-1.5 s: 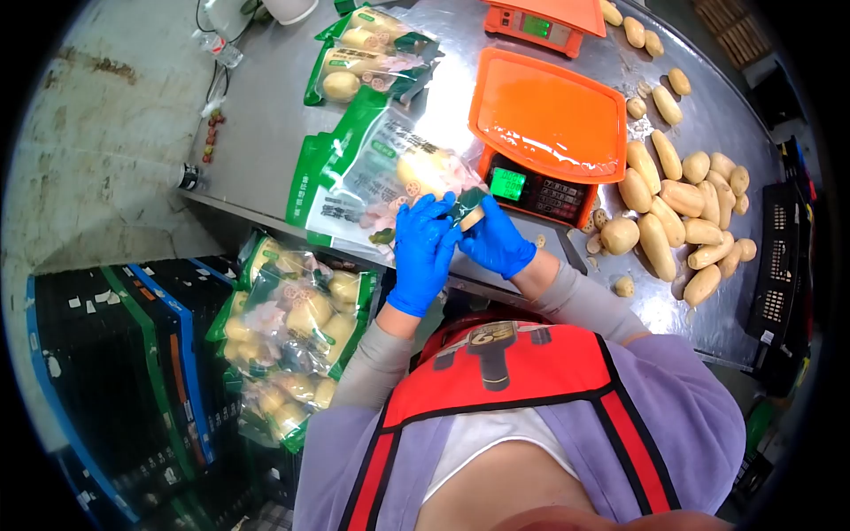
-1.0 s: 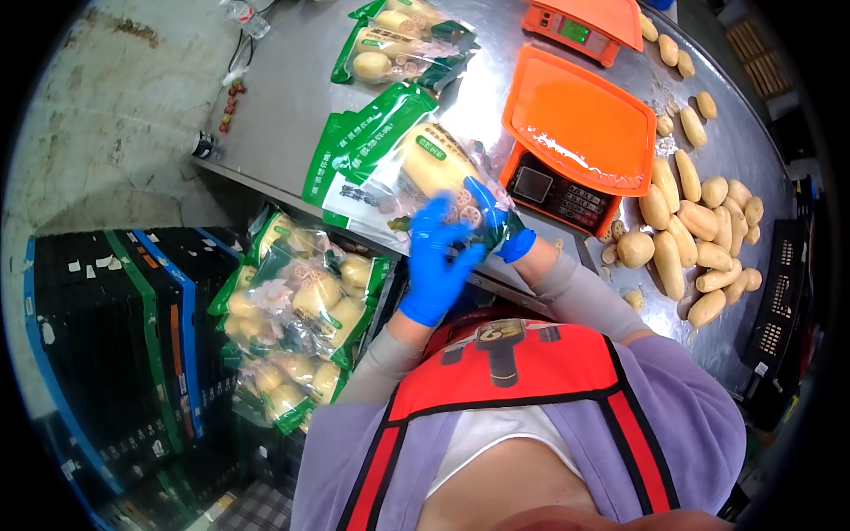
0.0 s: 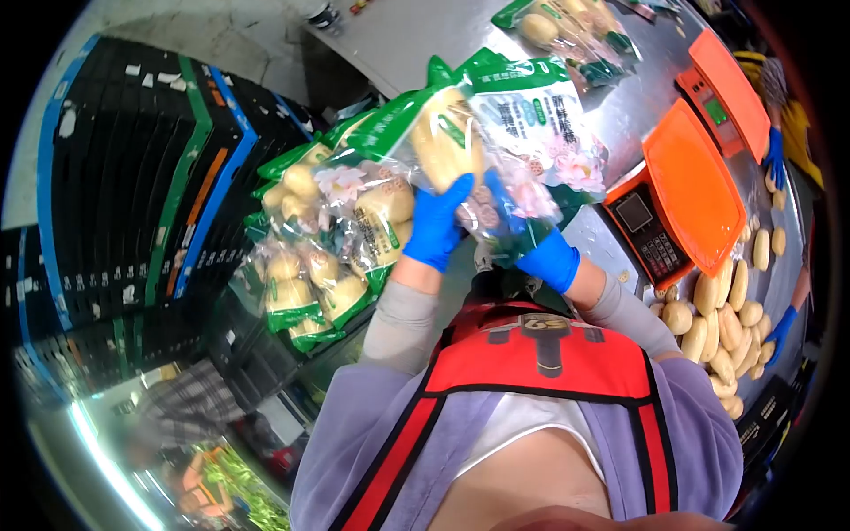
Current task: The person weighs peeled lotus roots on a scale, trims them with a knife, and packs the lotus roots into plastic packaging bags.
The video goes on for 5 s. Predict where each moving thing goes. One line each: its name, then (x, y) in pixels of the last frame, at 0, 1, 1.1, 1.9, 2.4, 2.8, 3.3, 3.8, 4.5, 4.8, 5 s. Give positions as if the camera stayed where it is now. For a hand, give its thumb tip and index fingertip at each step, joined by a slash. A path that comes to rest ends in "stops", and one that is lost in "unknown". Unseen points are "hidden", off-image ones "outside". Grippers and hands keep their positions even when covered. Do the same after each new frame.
green and clear lotus root bag: (456, 159) (308, 221) (312, 217) (362, 222) stops
plump peeled lotus root: (742, 345) (742, 345) (742, 345) (742, 345) (742, 345) (742, 345) (738, 346) (744, 336) (764, 368) (737, 251) (716, 190)
oblong peeled lotus root: (696, 406) (696, 406) (696, 406) (696, 406) (693, 397) (698, 389) (710, 395) stops
left hand: (470, 183)/(463, 160) (312, 202)/(326, 200) (316, 204)/(322, 200) (527, 193)/(535, 167) (550, 193)/(549, 166) stops
right hand: (499, 225)/(495, 181) (533, 252)/(524, 222) (538, 257)/(531, 227) (701, 316)/(712, 304) (711, 397)/(708, 404) (709, 388)/(707, 409) (737, 351)/(740, 359) (735, 337)/(747, 343) (763, 372)/(772, 358) (726, 266)/(757, 266) (711, 209)/(744, 198)

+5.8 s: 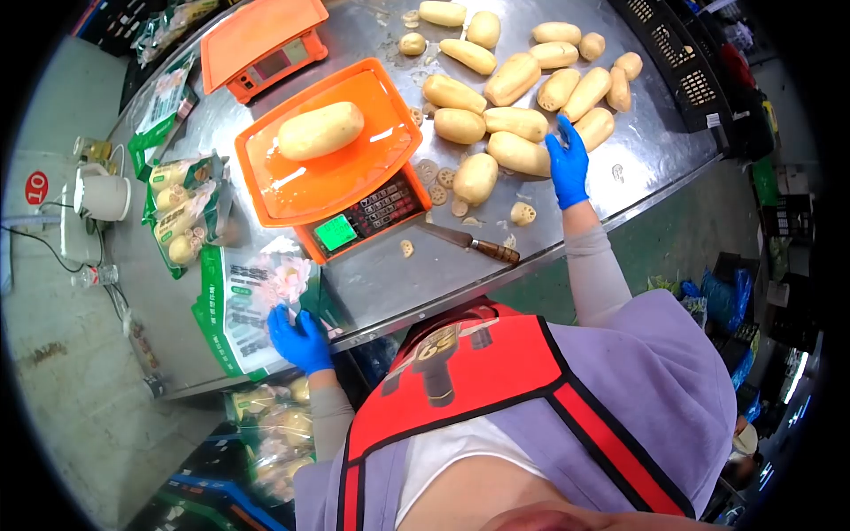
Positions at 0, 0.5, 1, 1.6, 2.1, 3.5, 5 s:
oblong peeled lotus root: (591, 131) (591, 131) (591, 131) (591, 131) (591, 131) (591, 131) (578, 119)
short round peeled lotus root: (475, 178) (472, 180) (469, 129) (464, 132) (462, 132) (450, 155) (450, 155)
right hand: (548, 136)/(560, 117) (473, 200)/(467, 157) (454, 117)/(474, 94) (458, 129)/(467, 106) (457, 131)/(464, 108) (535, 142)/(549, 117) (585, 127)/(567, 115)

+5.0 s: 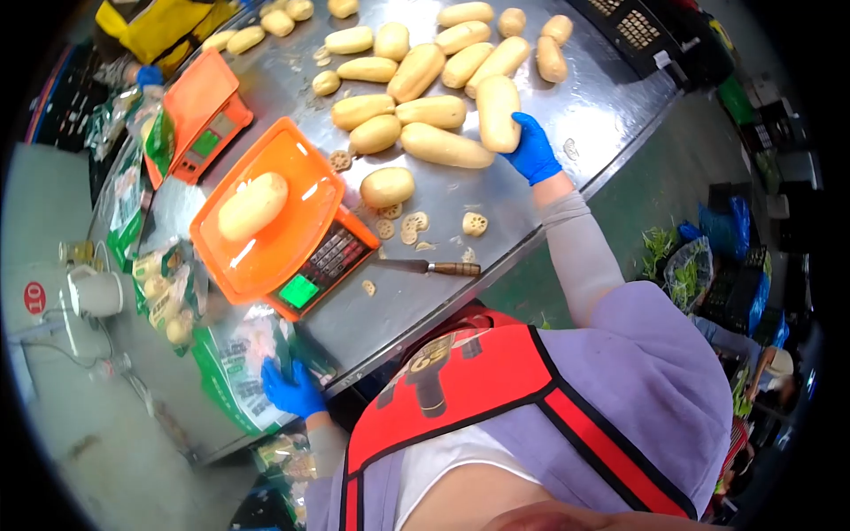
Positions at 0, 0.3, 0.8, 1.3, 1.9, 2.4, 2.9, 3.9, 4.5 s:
green and clear lotus root bag: (255, 365) (255, 365) (255, 365) (255, 365) (255, 365) (255, 365) (255, 365) (260, 363) (248, 419)
plump peeled lotus root: (252, 206) (252, 206) (252, 206) (252, 206) (252, 206) (252, 206) (242, 204) (243, 321) (270, 373)
long tapered peeled lotus root: (416, 73) (416, 73) (416, 73) (410, 102) (261, 239) stops
oblong peeled lotus root: (498, 113) (492, 118) (486, 128) (478, 143) stops
left hand: (297, 362)/(267, 361) (296, 363)/(266, 362) (296, 363)/(265, 361) (296, 362)/(265, 361) (295, 363)/(263, 362) (296, 363)/(264, 362) (290, 383)/(261, 382) (286, 370)/(288, 371) (260, 393)/(255, 391)
right hand: (514, 115)/(495, 108) (490, 130)/(509, 98) (441, 118)/(423, 85) (427, 125)/(414, 80) (287, 223)/(266, 174) (339, 188)/(334, 148) (264, 202)/(241, 168) (264, 330)/(251, 319) (292, 384)/(255, 354)

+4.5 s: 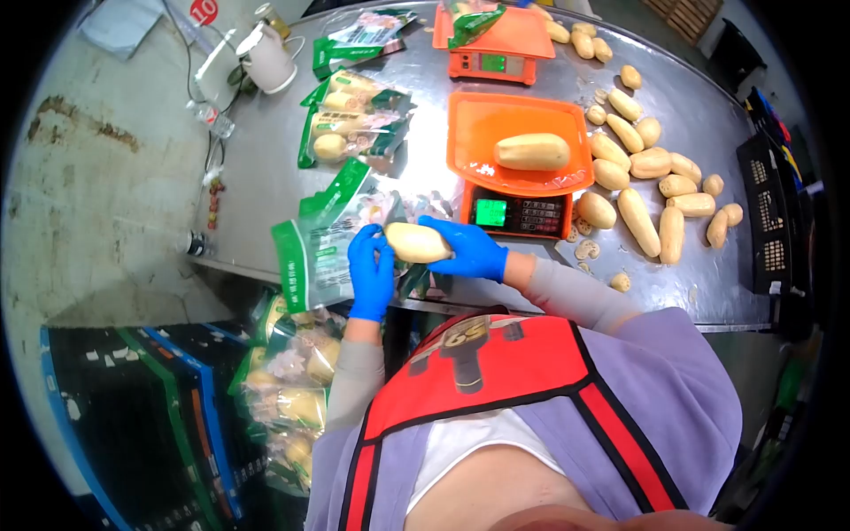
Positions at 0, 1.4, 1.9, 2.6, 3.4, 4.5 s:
green and clear lotus root bag: (345, 259) (387, 225) (387, 229) (393, 234) stops
plump peeled lotus root: (418, 243) (382, 215) (378, 219) (370, 217) stops
long tapered peeled lotus root: (533, 151) (533, 151) (533, 151) (487, 263) (461, 227) (438, 236)
wooden-handled knife: hidden hidden hidden hidden (564, 245) (517, 243)
left hand: (390, 249)/(385, 243) (383, 242)/(385, 249) (371, 258)/(374, 263) (492, 253)/(498, 221) (453, 211)/(465, 193) (452, 236)/(430, 192)
right hand: (431, 266)/(425, 218) (410, 213)/(389, 200) (450, 276)/(442, 267) (509, 265)/(487, 223) (566, 277)/(568, 244) (541, 262)/(531, 233)

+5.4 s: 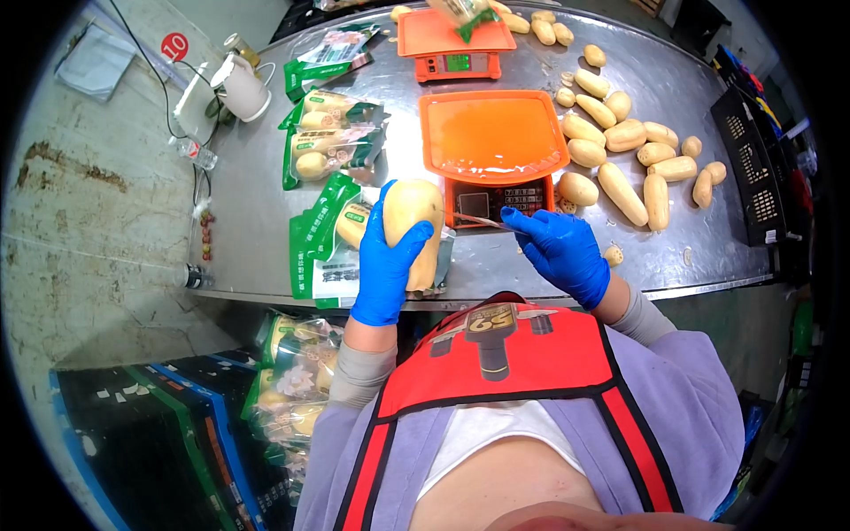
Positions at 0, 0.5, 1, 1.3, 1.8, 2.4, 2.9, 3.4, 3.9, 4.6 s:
long tapered peeled lotus root: (414, 231) (413, 230) (408, 234) (411, 236) (411, 234) (407, 233) (413, 229) (401, 230) (402, 227) (389, 228)
wooden-handled knife: (494, 223) (490, 222) (488, 229) (486, 224) (489, 228) (485, 224) (495, 231) (486, 222) (485, 225) (475, 224)
left hand: (427, 228)/(398, 191) (433, 231)/(395, 187) (420, 232)/(391, 195) (425, 236)/(394, 195) (431, 239)/(384, 190) (427, 235)/(385, 187) (435, 244)/(387, 189) (419, 236)/(374, 186) (424, 237)/(381, 187) (403, 234)/(367, 184)

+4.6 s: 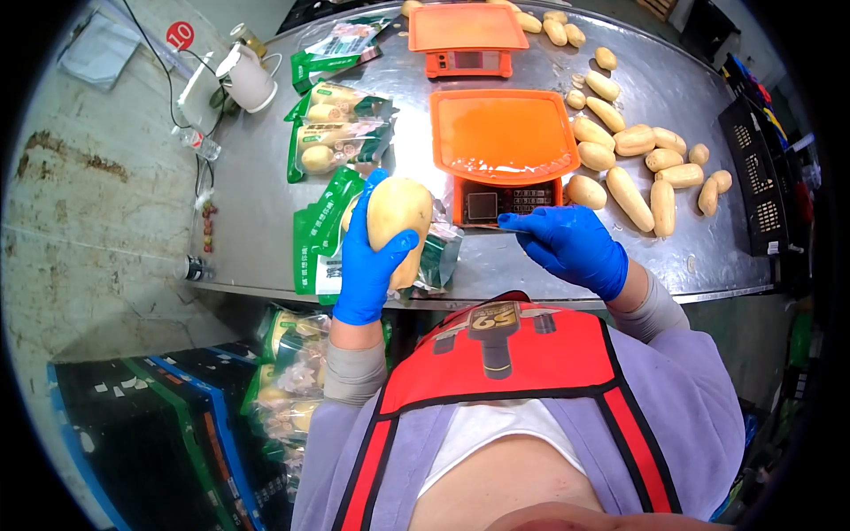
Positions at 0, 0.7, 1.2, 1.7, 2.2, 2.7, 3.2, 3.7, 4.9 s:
long tapered peeled lotus root: (400, 227) (402, 218) (378, 222) (385, 220) (389, 217) (407, 230) (397, 228) (397, 224) (385, 217)
wooden-handled knife: (487, 226) (489, 220) (482, 223) (473, 218) (478, 215) (498, 144) (480, 211) (476, 201) (471, 205)
left hand: (415, 234)/(378, 181) (428, 236)/(372, 172) (381, 225)/(361, 175) (399, 227)/(361, 172) (406, 225)/(362, 170) (418, 218)/(387, 190) (401, 217)/(382, 191) (411, 214)/(374, 184) (406, 217)/(357, 177)
right hand: (527, 239)/(508, 224) (519, 237)/(508, 225) (517, 240)/(499, 224) (510, 230)/(488, 213) (510, 228)/(493, 214) (521, 174)/(512, 152) (511, 224)/(496, 212) (504, 216)/(494, 203) (498, 221)/(494, 213)

